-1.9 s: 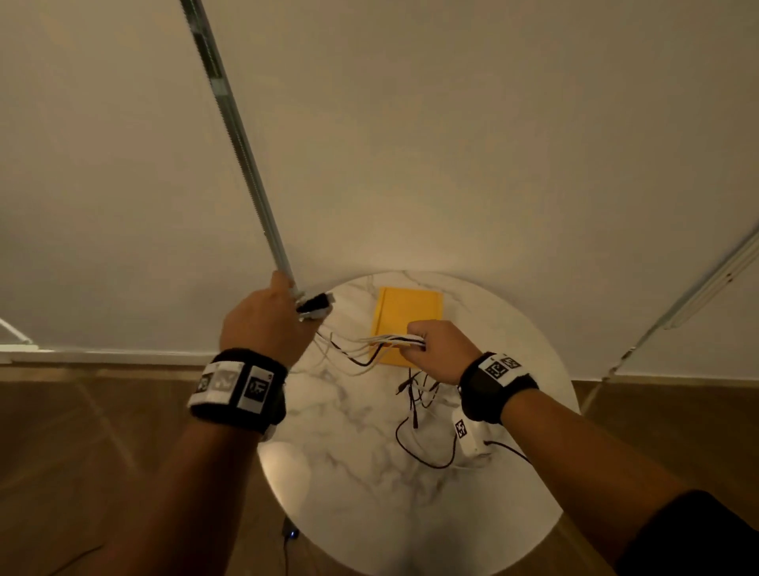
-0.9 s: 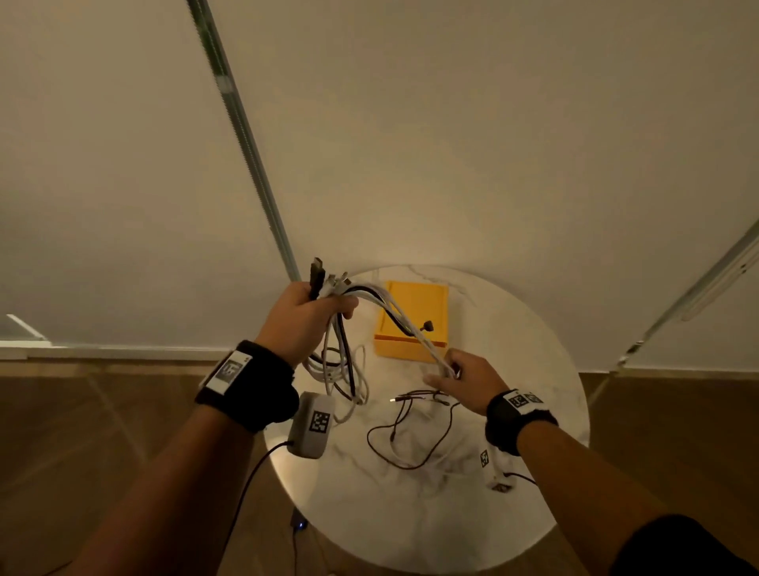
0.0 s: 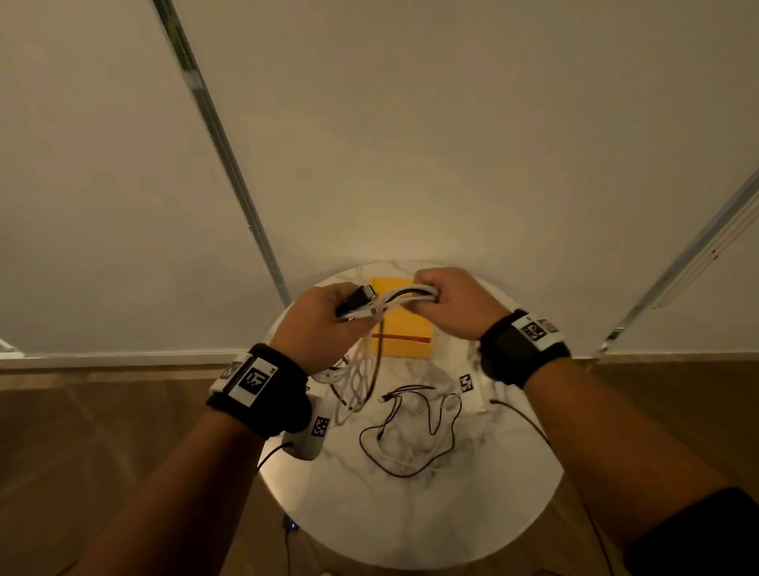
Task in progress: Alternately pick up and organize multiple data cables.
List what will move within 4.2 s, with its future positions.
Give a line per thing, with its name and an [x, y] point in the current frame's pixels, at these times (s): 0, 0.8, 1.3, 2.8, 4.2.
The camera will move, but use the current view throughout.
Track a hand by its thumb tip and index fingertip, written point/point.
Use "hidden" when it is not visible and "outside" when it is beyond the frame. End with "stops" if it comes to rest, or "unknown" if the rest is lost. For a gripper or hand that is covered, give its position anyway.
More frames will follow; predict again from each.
bundle of black and white data cables: [370, 327] [313, 330] [304, 306] [369, 338] [344, 317]
thin black data cable: [410, 430] [410, 430] [399, 410] [362, 354] [377, 478]
left hand: [380, 309]/[375, 319] [240, 239]/[244, 264] [217, 217]/[216, 261] [403, 302]/[412, 308] [303, 215]/[339, 272]
right hand: [405, 300]/[423, 306] [471, 351]/[504, 329] [414, 390]/[405, 375] [388, 213]/[366, 226] [334, 325]/[349, 279]

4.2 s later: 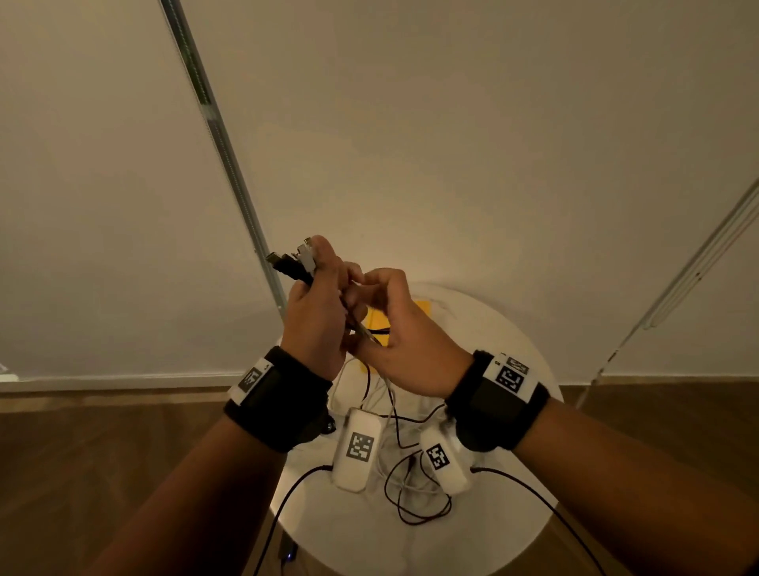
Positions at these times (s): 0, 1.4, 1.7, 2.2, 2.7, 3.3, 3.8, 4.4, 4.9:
bundle of black and white data cables: [353, 327] [349, 287] [292, 237] [280, 242] [270, 284] [298, 319] [317, 316] [335, 336] [326, 326]
thin black data cable: [397, 433] [423, 422] [452, 407] [488, 383] hidden hidden hidden hidden hidden
thin white data cable: [409, 475] [409, 475] [409, 475] [409, 475] [409, 475] [409, 475] [420, 450] [432, 418] [460, 395]
left hand: [319, 235]/[351, 285] [327, 234]/[336, 258] [225, 176]/[233, 189] [205, 196]/[226, 209] [216, 250]/[235, 264] [267, 282]/[284, 295] [288, 274]/[309, 289] [343, 303]/[320, 318] [331, 259]/[314, 264]
right hand: [344, 335]/[357, 293] [413, 318]/[447, 327] [452, 354]/[483, 365] [491, 366]/[507, 376] [488, 342]/[497, 342] [428, 413]/[439, 393] [446, 452]/[464, 443] [430, 352]/[439, 366] [453, 230]/[457, 220]

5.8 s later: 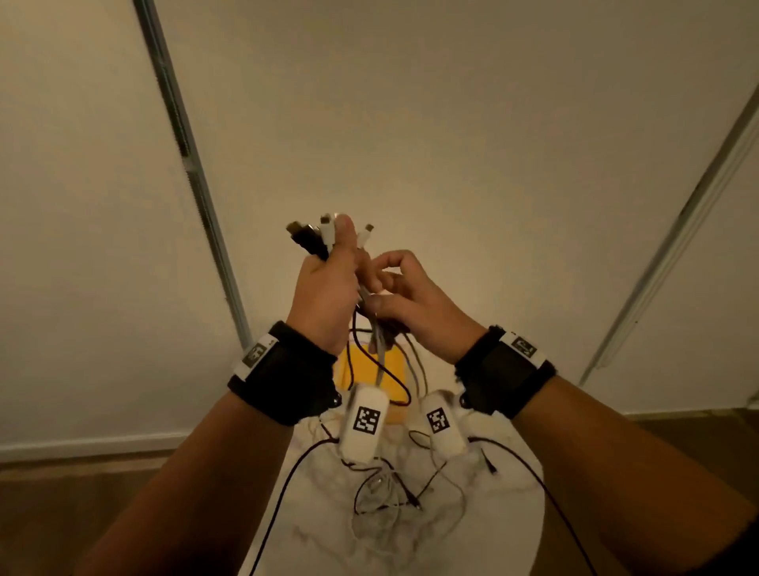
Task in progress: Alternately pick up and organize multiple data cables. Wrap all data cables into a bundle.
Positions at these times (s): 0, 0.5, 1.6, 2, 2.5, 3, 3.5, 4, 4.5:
bundle of black and white data cables: [374, 333] [357, 341] [285, 244] [347, 310] [375, 353] [326, 359] [346, 327] [370, 328] [369, 337]
left hand: [344, 215]/[366, 260] [334, 224]/[326, 279] [281, 196]/[260, 225] [349, 265]/[350, 295] [388, 322]/[395, 333] [293, 235]/[289, 278] [311, 233]/[311, 288] [327, 294]/[276, 244] [365, 343]/[348, 370]
right hand: [361, 305]/[369, 276] [403, 344]/[418, 356] [432, 387]/[454, 396] [432, 427]/[448, 402] [407, 312]/[378, 296] [435, 350]/[448, 374] [332, 337]/[352, 349] [364, 333]/[394, 353] [360, 339]/[391, 344]

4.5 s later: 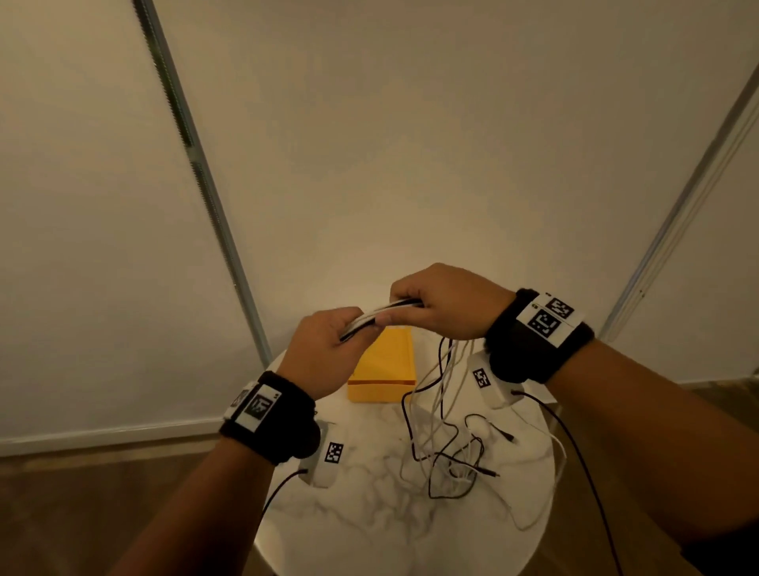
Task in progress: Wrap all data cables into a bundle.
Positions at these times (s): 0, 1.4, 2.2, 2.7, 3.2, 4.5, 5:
bundle of black and white data cables: [385, 312] [348, 281] [384, 281] [358, 276] [319, 291] [357, 279] [336, 269]
left hand: [382, 319]/[366, 345] [320, 189]/[288, 198] [403, 296]/[387, 309] [338, 240]/[363, 248] [319, 222]/[288, 227] [343, 252]/[371, 250] [332, 240]/[346, 247]
right hand: [378, 314]/[406, 319] [366, 298]/[383, 302] [389, 277]/[393, 261] [376, 266]/[386, 308] [378, 334]/[402, 334] [374, 288]/[381, 303] [366, 300]/[390, 313]

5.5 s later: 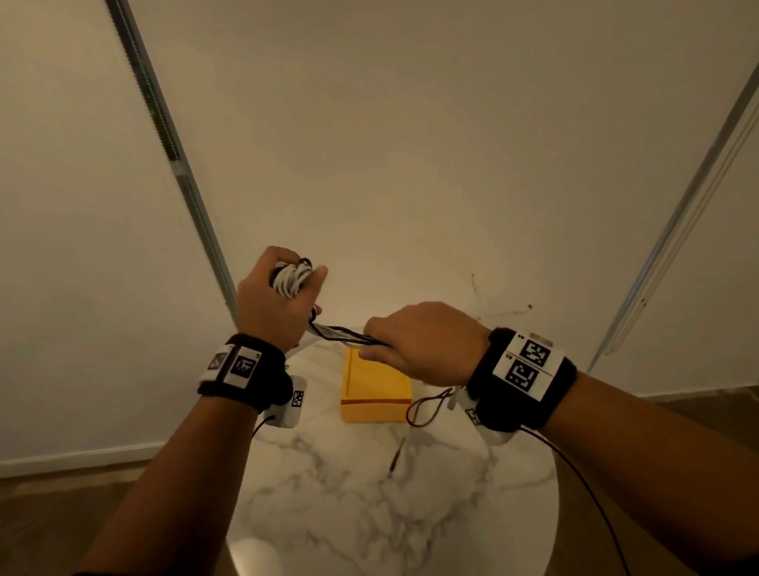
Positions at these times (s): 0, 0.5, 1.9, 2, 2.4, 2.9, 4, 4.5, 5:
bundle of black and white data cables: [299, 291] [358, 331] [301, 277] [298, 272] [339, 302] [364, 332] [369, 328] [369, 324] [352, 330]
left hand: [324, 268]/[301, 270] [389, 336]/[379, 310] [318, 261]/[289, 249] [314, 256]/[285, 240] [358, 300]/[360, 282] [380, 327]/[402, 301] [396, 321]/[391, 328] [396, 317]/[386, 283] [374, 312]/[369, 299]
right hand: [361, 347]/[381, 344] [360, 287]/[376, 280] [363, 335]/[380, 343] [362, 329]/[383, 340] [368, 310]/[374, 286] [363, 299]/[371, 281] [390, 257]/[371, 275] [399, 247]/[365, 240] [381, 287]/[370, 275]

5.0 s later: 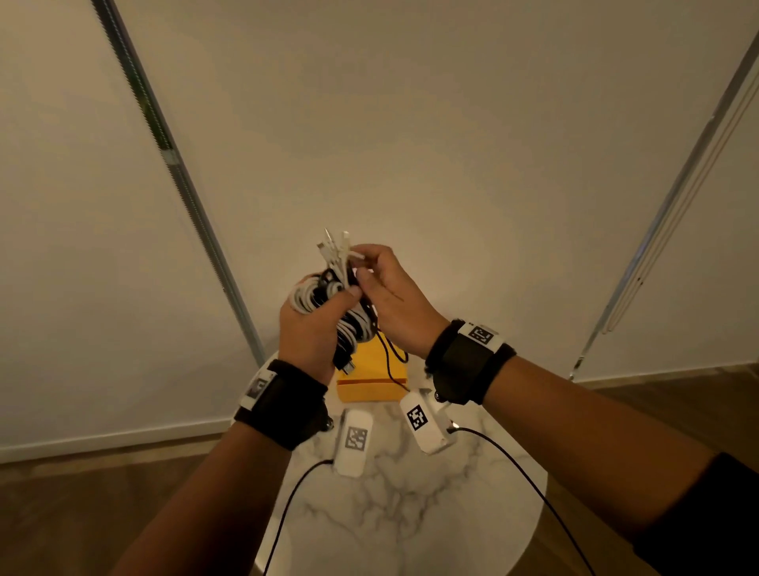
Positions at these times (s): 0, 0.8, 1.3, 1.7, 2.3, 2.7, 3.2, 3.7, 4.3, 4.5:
bundle of black and white data cables: [336, 309] [325, 294] [287, 272] [291, 271] [334, 306] [334, 305] [336, 309] [339, 314] [412, 339] [415, 338]
left hand: [356, 291]/[352, 278] [339, 272]/[345, 261] [300, 252]/[296, 246] [298, 249]/[297, 246] [351, 293]/[358, 278] [343, 283]/[351, 278] [351, 289]/[347, 276] [347, 291]/[358, 295] [422, 316]/[428, 317] [430, 320]/[428, 318]
right hand: [363, 267]/[352, 255] [349, 266]/[367, 263] [353, 294]/[350, 302] [340, 290]/[344, 297] [347, 255]/[359, 261] [355, 264]/[353, 273] [364, 284]/[337, 284] [407, 311]/[416, 329] [420, 284]/[424, 289] [430, 275]/[411, 266]

